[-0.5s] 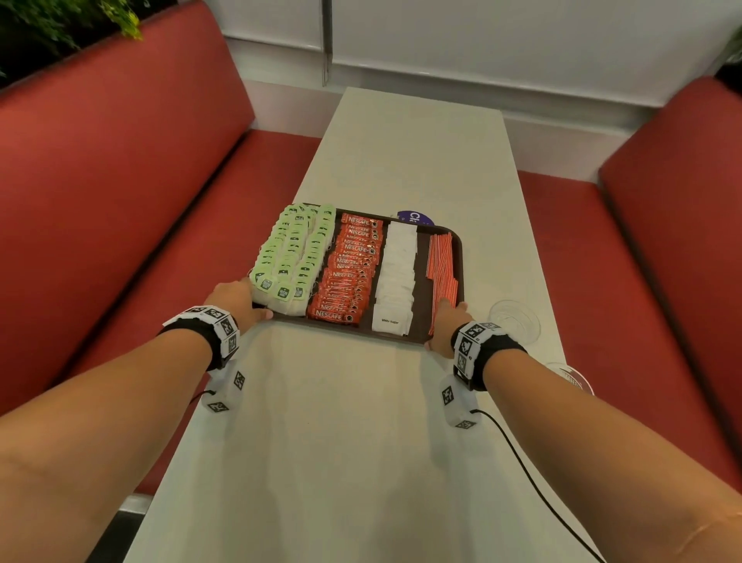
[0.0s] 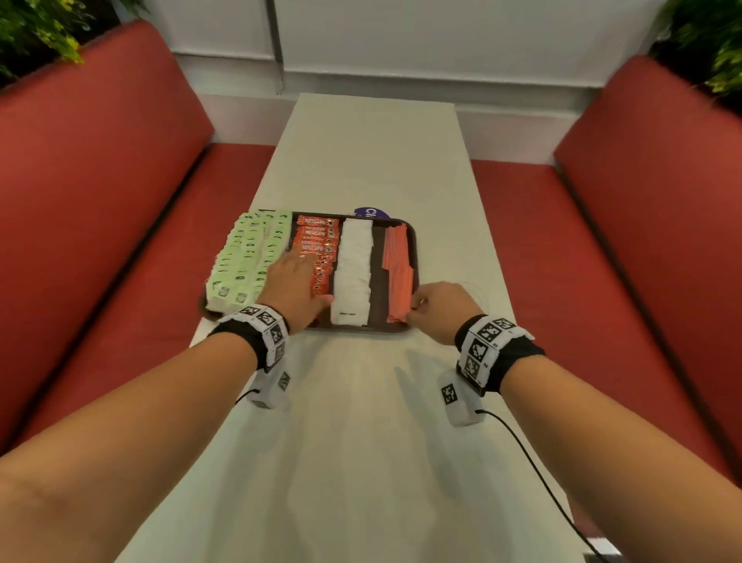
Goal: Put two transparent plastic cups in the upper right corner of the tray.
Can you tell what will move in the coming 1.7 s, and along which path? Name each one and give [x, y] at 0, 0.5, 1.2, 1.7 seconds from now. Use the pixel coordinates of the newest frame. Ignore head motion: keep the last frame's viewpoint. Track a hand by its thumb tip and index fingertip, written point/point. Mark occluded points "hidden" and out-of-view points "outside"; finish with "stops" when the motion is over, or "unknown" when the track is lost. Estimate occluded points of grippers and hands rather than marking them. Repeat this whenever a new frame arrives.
transparent plastic cup: [470, 297] [464, 303] [442, 256] [440, 235]
transparent plastic cup: [508, 354] [499, 358] [464, 299] [438, 278]
left hand: [333, 295]/[311, 252] [477, 330]/[449, 292] [435, 272]/[438, 226] [431, 249]/[435, 209]
right hand: [407, 312]/[414, 310] [498, 396]/[514, 324] [472, 323]/[469, 270] [446, 300]/[443, 250]

